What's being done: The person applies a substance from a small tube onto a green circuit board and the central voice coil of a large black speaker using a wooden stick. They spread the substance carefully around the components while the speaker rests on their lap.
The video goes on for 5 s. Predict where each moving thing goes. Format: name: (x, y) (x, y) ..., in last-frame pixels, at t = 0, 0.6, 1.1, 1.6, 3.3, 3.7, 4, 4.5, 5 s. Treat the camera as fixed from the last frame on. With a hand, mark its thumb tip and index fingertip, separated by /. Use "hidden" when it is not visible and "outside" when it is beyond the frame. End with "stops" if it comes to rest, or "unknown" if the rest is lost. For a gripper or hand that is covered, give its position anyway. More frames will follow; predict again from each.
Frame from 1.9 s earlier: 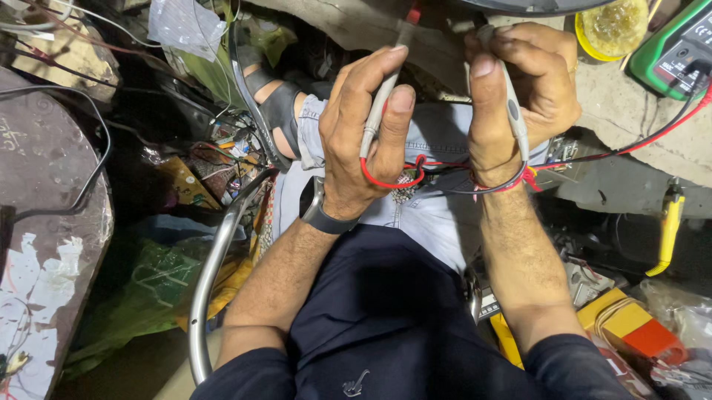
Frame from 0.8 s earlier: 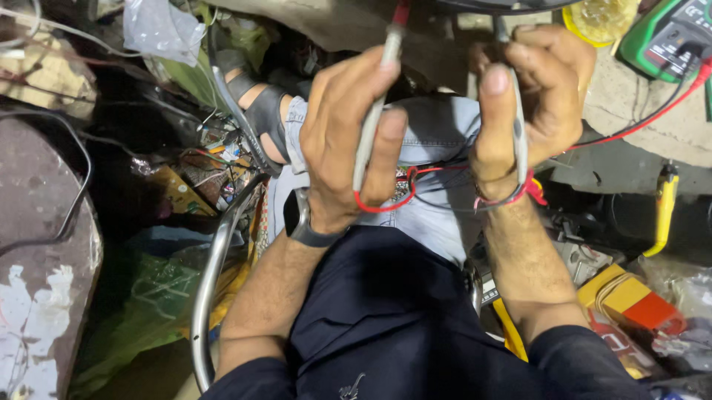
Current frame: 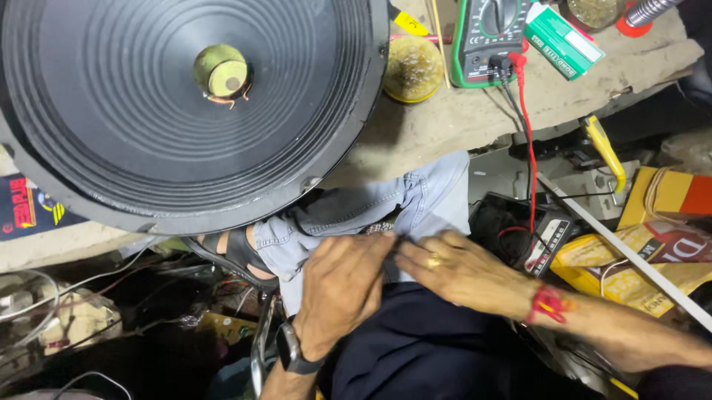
grey test probe with red lead: (455, 253) (415, 236) stops
grey test probe with black lead: (481, 265) (411, 253) stops
green digital multimeter: (492, 28) (492, 28) (492, 28) (492, 28) (492, 28) (492, 28) (492, 28) outside (554, 77)
green and white adhesive box: (563, 42) (563, 42) outside (627, 62) hidden (640, 78) stops
large black speaker: (217, 72) (217, 72) (218, 101) (207, 102) (243, 66) stops
black and yellow anti-static card: hidden outside outside outside hidden (478, 76) (485, 80) (523, 60) hidden
left hand: (374, 263)/(389, 231) (302, 263)/(280, 247) (335, 227)/(297, 190) (290, 244)/(206, 187) (375, 257)/(365, 250) (454, 194)/(450, 149) (468, 164)/(445, 111) (495, 155)/(461, 97) outside
right hand: (430, 281)/(402, 259) (651, 87)/outside (673, 98)/outside (585, 100)/(649, 55) (470, 10)/(482, 2) (465, 122)/(469, 131) (569, 104)/(598, 75) outside (569, 95)/(675, 21)

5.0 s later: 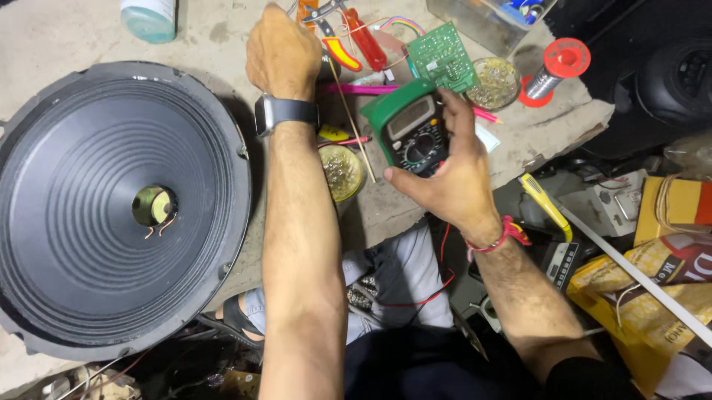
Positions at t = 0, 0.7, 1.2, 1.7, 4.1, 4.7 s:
green digital multimeter: (412, 133) (397, 120) (382, 105) stops
narrow orange and green circuit board: hidden outside (292, 4) (327, 110) (253, 266) (287, 233)
left hand: (297, 28)/(284, 25) (255, 4)/(260, 18) (280, 29)/(273, 9) (341, 146)/(294, 110) (265, 290)/(272, 260) (285, 262)/(306, 254)
right hand: (391, 169)/(447, 91) (381, 158)/(438, 82) outside (358, 90)/(356, 85) (415, 70)/(421, 63) (318, 253)/(313, 244)

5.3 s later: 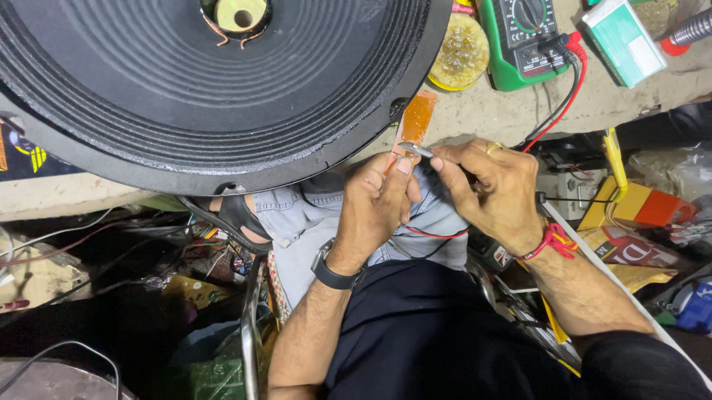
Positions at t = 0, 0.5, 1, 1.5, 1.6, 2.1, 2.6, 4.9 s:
narrow orange and green circuit board: (412, 129) (410, 122) (410, 120) (411, 123) (410, 125) (413, 126) (410, 143) (459, 119)
red-handled cutters: (428, 154) (425, 149) (419, 146) (422, 147) (421, 146) (431, 156) (439, 153) (626, 104)
left hand: (406, 160)/(421, 163) (408, 159)/(422, 162) (408, 158)/(422, 164) (411, 159)/(424, 166) (411, 160)/(424, 169) (409, 160)/(425, 166) (400, 172)/(415, 169) (440, 129)/(417, 129)
right hand: (439, 160)/(439, 153) (434, 152)/(438, 150) (431, 152)/(436, 149) (432, 153)/(435, 151) (432, 154)/(436, 151) (437, 158)/(439, 154) (454, 154)/(453, 156) unknown

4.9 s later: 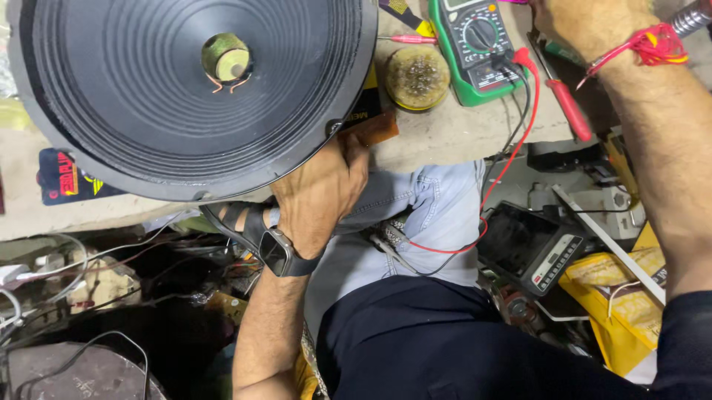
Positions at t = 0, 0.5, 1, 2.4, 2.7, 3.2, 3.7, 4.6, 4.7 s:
narrow orange and green circuit board: (369, 131) (357, 126) (343, 167) (357, 140) (357, 146) (353, 147) (321, 154) stops
left hand: (356, 142)/(339, 144) (352, 164)/(352, 119) (334, 186)/(339, 163) (356, 149)/(340, 140) (354, 161)/(341, 158) (365, 154)/(342, 121) (353, 181)/(328, 158) (349, 199)/(343, 207) (352, 195)/(342, 200)

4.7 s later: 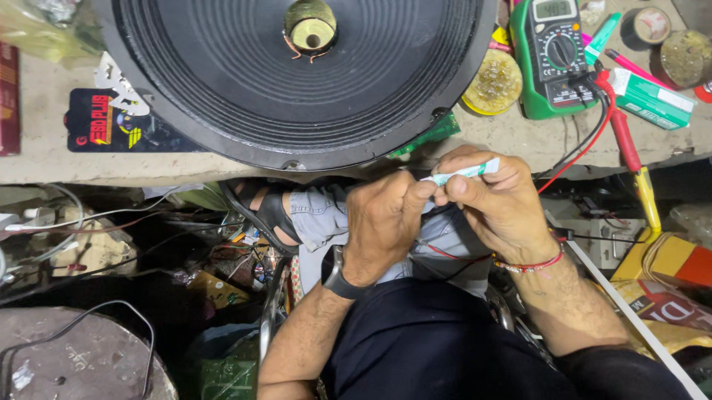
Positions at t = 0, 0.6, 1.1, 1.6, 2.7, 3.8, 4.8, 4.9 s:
small white adhesive tube: (464, 172) (496, 118) (481, 109) (484, 106) (481, 110) (553, 116) (492, 187) (493, 192)
left hand: (432, 183)/(417, 186) (399, 163)/(393, 157) (408, 166)/(405, 152) (404, 170)/(409, 153) (400, 170)/(408, 151) (415, 164)/(409, 149) (450, 211)/(454, 180) (447, 207)/(454, 181)
right hand: (458, 186)/(450, 169) (503, 119)/(487, 111) (480, 103)/(474, 114) (479, 103)/(479, 117) (473, 109)/(474, 111) (544, 122)/(543, 108) (485, 190)/(487, 177) (487, 195)/(489, 182)

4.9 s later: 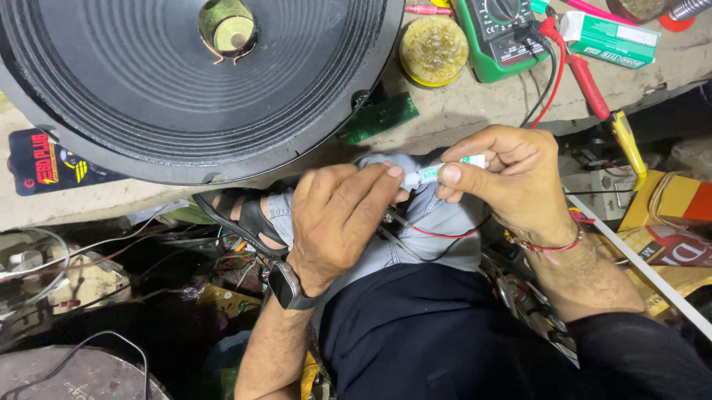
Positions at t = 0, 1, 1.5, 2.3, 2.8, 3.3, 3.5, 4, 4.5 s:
small white adhesive tube: (443, 171) (448, 193) (483, 221) (551, 79) (588, 2) stops
small green adhesive tube: outside outside outside outside (512, 134) (440, 165) (439, 159) (462, 129) (449, 75)
left hand: (401, 194)/(398, 167) (435, 205)/(443, 185) (462, 231)/(480, 205) (424, 190)/(430, 174) (471, 197)/(457, 162) (401, 179)/(386, 180) (412, 200)/(379, 179) (369, 164)/(370, 190) (336, 138)/(327, 134)
right hand: (447, 172)/(448, 158) (462, 188)/(457, 189) (492, 216)/(485, 219) unknown

